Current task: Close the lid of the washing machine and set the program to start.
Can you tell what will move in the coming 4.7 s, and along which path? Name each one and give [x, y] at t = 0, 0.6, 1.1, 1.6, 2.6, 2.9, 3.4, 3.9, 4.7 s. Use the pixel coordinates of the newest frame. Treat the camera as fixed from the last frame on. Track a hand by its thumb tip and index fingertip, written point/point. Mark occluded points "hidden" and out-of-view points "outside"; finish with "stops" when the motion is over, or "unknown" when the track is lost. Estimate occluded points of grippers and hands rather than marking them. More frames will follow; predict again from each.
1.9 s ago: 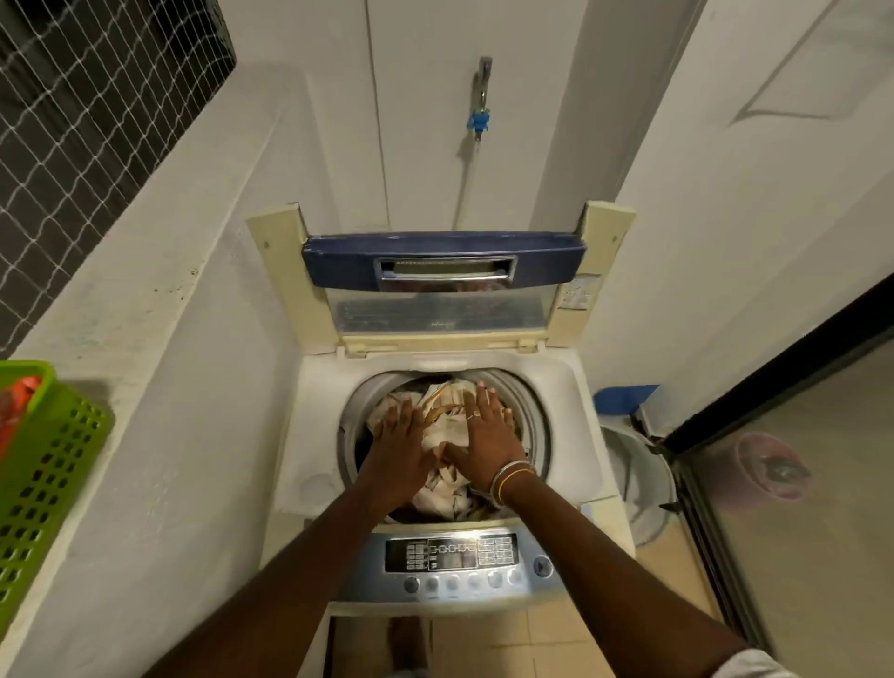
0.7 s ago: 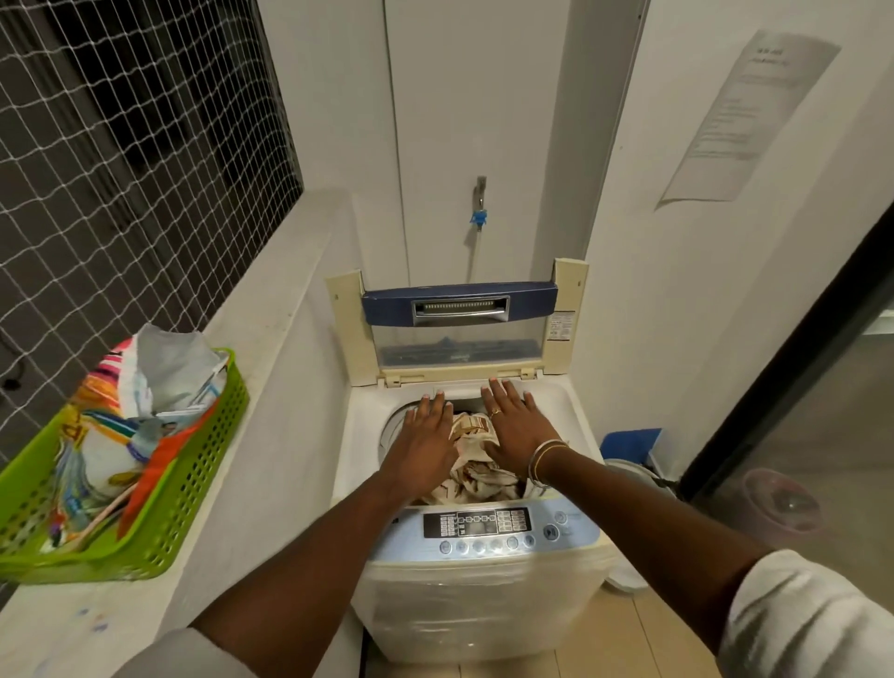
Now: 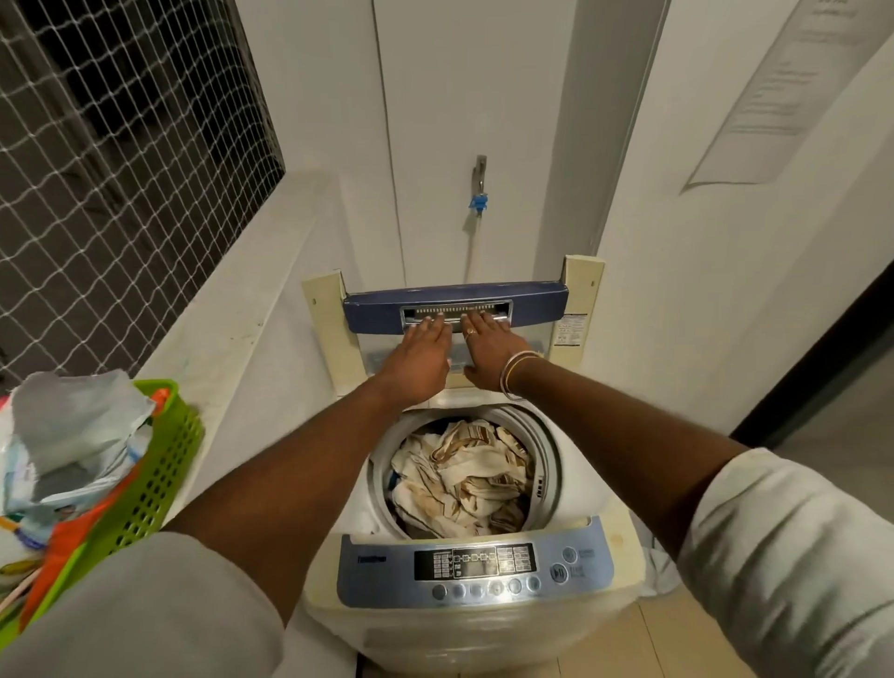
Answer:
blue and cream washing machine lid with window: [455, 333] [456, 338] [463, 375] [462, 428] [465, 443] stops
left hand: [445, 360]/[446, 319] [447, 351]/[441, 334] [456, 392]/[445, 401] [450, 506]/[445, 517] [457, 602]/[445, 559] [464, 620]/[448, 565] [471, 653]/[452, 588] [493, 659]/[468, 591] [507, 656]/[482, 586]
right hand: [465, 365]/[464, 313] [465, 358]/[473, 336] [476, 400]/[483, 406] [489, 509]/[494, 517] [499, 590]/[509, 541] [496, 622]/[509, 560] [499, 661]/[510, 586] [515, 668]/[523, 592] [542, 649]/[558, 578]

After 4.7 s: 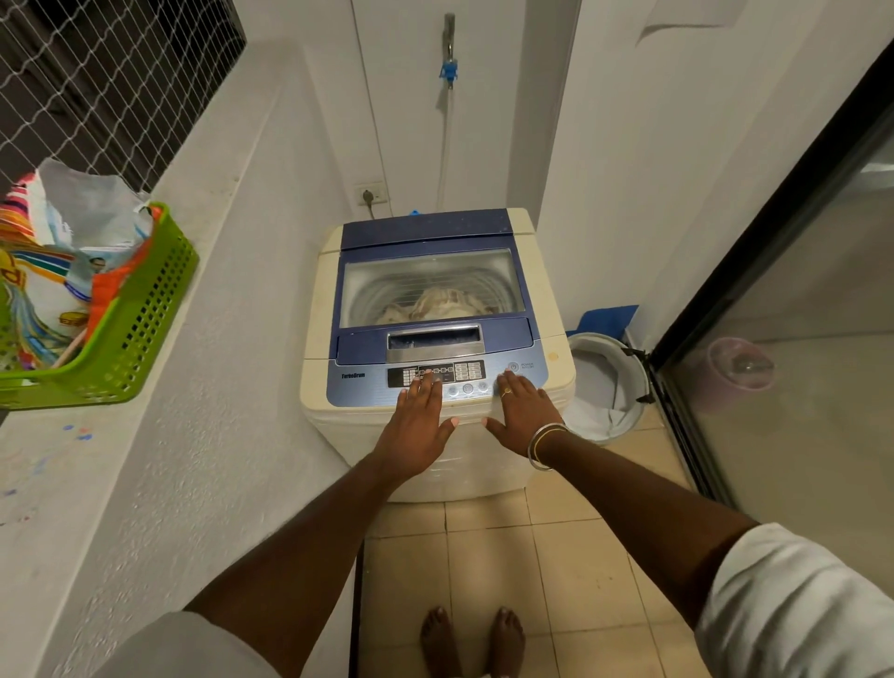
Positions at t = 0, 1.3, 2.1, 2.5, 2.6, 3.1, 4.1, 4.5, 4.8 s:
left hand: [454, 418]/[438, 378] [438, 431]/[421, 392] [439, 456]/[423, 419] [432, 461]/[417, 423] [431, 460]/[414, 422] [425, 455]/[409, 417] [404, 442]/[392, 411] [405, 439]/[395, 408] [407, 436]/[397, 406]
right hand: [484, 419]/[500, 376] [458, 427]/[466, 393] [442, 464]/[452, 417] [435, 469]/[445, 424] [433, 470]/[443, 425] [427, 469]/[435, 425] [409, 451]/[418, 405] [408, 448]/[417, 401] [414, 449]/[419, 395]

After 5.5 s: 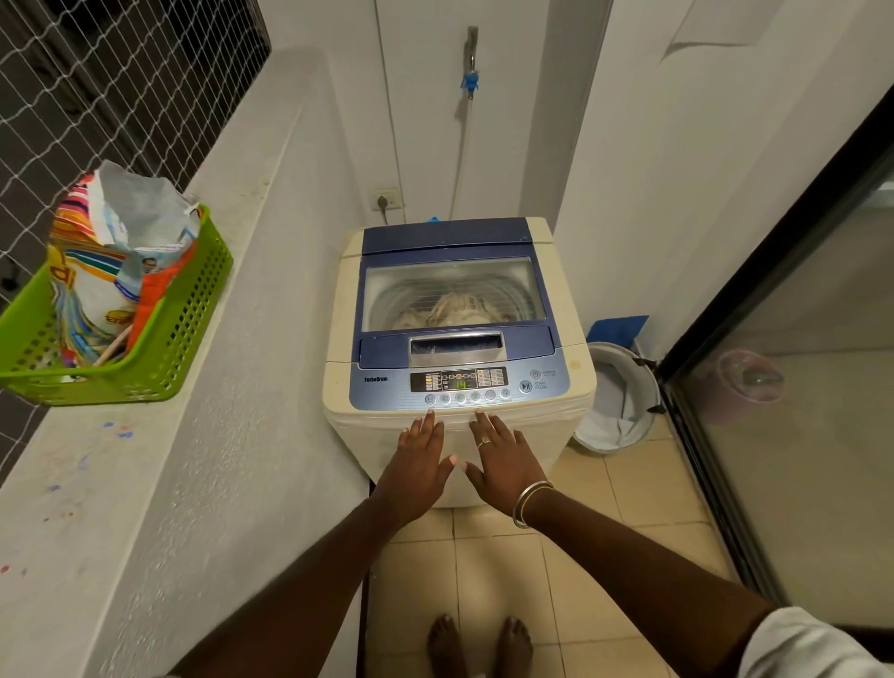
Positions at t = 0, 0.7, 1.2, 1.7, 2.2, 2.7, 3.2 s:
left hand: [454, 454]/[440, 418] [470, 462]/[448, 427] [466, 455]/[449, 421] [464, 445]/[449, 410] [469, 438]/[456, 403] stops
right hand: [463, 460]/[473, 419] [466, 464]/[479, 428] [485, 448]/[499, 412] [500, 436]/[520, 395] [504, 414]/[516, 393] [513, 405]/[518, 392] [515, 399]/[520, 390]

